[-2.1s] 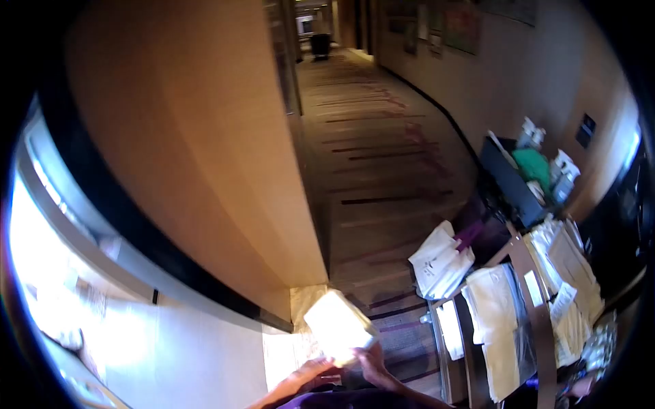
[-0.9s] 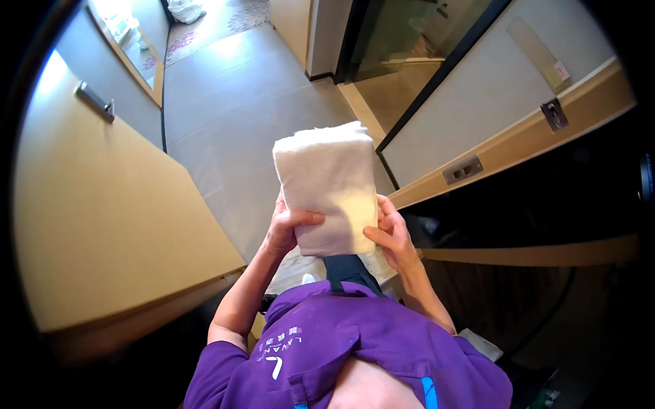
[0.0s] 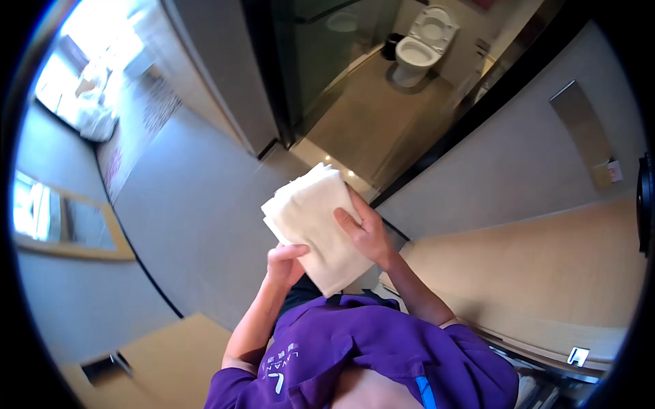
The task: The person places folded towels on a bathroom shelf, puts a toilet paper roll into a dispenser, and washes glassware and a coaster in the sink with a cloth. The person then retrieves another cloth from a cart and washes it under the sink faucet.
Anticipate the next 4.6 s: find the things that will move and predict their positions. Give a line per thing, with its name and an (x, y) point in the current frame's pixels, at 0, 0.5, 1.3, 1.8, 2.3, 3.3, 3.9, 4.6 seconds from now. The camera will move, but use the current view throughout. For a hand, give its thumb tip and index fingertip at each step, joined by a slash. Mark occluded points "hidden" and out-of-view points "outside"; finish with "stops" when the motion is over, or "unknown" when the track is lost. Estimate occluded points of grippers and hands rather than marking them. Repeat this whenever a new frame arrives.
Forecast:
folded white hand towel: (323, 231) (319, 83) (398, 40) (434, 77) (456, 141) (463, 160) (460, 137) (460, 137)
folded white hand towel: (276, 213) hidden hidden (406, 71) (417, 103) (424, 103) (430, 94) (467, 96)
left hand: (302, 250)/(314, 218) (293, 92)/(310, 88) (376, 46)/(384, 55) (398, 80)/(400, 88) (407, 110)/(408, 115) (414, 111)/(416, 116) (408, 106)/(411, 112) (399, 113)/(399, 118)
right hand: (336, 212)/(343, 183) (350, 120)/(355, 125) (403, 46)/(399, 52) (436, 85)/(435, 91) (456, 147)/(460, 150) (458, 166)/(460, 171) (430, 110)/(429, 114) (423, 128)/(423, 132)

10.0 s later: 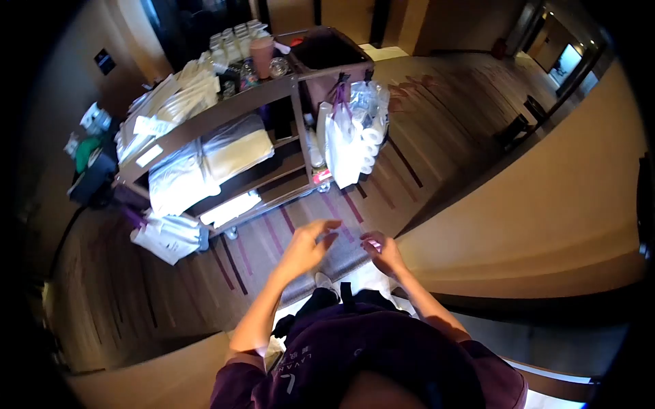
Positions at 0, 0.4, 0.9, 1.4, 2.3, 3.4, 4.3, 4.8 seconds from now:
white toilet paper roll: hidden hidden hidden hidden hidden (238, 176) (156, 236) (124, 227)
printed plastic toilet roll wrapper: hidden hidden hidden hidden hidden (238, 173) (154, 236) (124, 227)
left hand: (332, 237)/(337, 224) (337, 155)/(344, 149) (376, 113)/(377, 113) (388, 136)/(389, 134) (387, 115)/(386, 111) (219, 168)/(235, 170) (141, 238)/(154, 240) (105, 242)/(112, 227)
right hand: (365, 244)/(363, 238) (362, 184)/(361, 178) (374, 112)/(390, 109) (388, 114)/(390, 108) (393, 103)/(391, 102) (243, 173)/(237, 157) (146, 225)/(144, 223) (137, 216)/(134, 213)

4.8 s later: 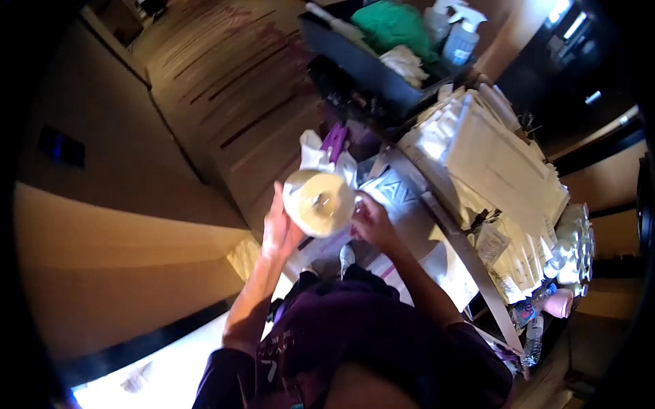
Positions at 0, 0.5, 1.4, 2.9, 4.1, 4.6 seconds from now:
white toilet paper roll: (319, 202) (308, 213) (337, 215) (395, 245) (327, 253) (260, 279)
printed plastic toilet roll wrapper: (319, 202) (308, 213) (324, 212) (358, 81) hidden hidden
left hand: (277, 185)/(309, 178) (286, 227)/(293, 211) (298, 214)/(297, 206) (334, 77)/(333, 80) (303, 251)/(316, 236) (249, 270)/(270, 262)
right hand: (347, 215)/(347, 195) (318, 214)/(324, 178) (343, 216)/(356, 192) (390, 241)/(387, 225) (330, 258)/(331, 242) (257, 283)/(250, 259)

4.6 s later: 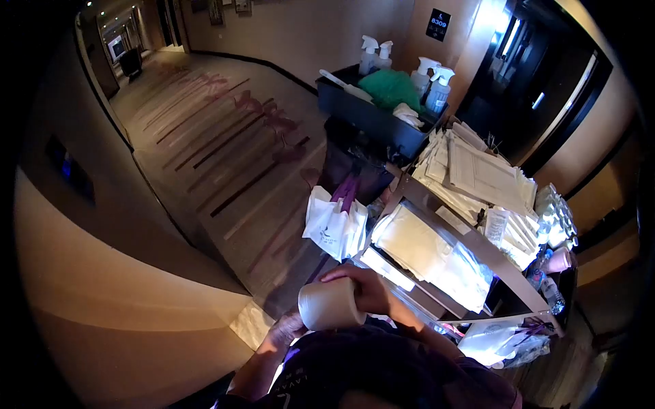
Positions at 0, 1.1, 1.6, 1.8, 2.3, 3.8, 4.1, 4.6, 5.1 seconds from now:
white toilet paper roll: (331, 305) (276, 298) (288, 299) (294, 294) (300, 288) (289, 359) outside outside hidden
left hand: (315, 301)/(328, 293) (273, 292)/(286, 283) (278, 283)/(289, 276) (281, 279)/(292, 272) (286, 270)/(295, 263) (275, 359)/(284, 345) outside outside unknown
right hand: (336, 304)/(328, 281) (296, 271)/(284, 254) (364, 90)/(363, 82) (400, 74)/(412, 63) (406, 73)/(424, 70) (331, 78)/(336, 65) (248, 395)/(234, 396) outside unknown

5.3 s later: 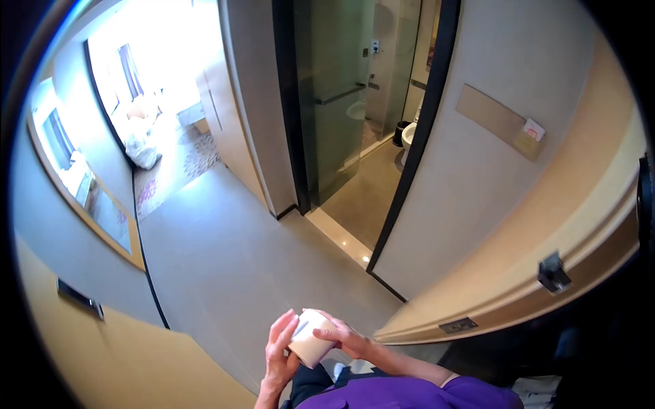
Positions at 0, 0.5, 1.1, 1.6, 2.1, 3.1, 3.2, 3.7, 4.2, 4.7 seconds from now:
white toilet paper roll: (312, 337) (291, 204) (358, 138) (392, 123) (418, 112) (463, 129) stops
left hand: (299, 342)/(299, 320) (285, 206)/(293, 205) (351, 137)/(356, 136) (388, 123)/(391, 123) (415, 112)/(418, 115) (436, 109)/(436, 111) (435, 109)/(435, 111) (433, 116)/(433, 118) (445, 126)/(446, 129) (497, 150)/(498, 153)
right hand: (316, 330)/(308, 313) (293, 196)/(306, 183) (368, 130)/(372, 129) (398, 118)/(398, 118) (422, 109)/(423, 110) (462, 124)/(466, 135) (463, 129)/(468, 139) (464, 132)/(470, 137) (445, 152)/(446, 154) (479, 152)/(480, 153)

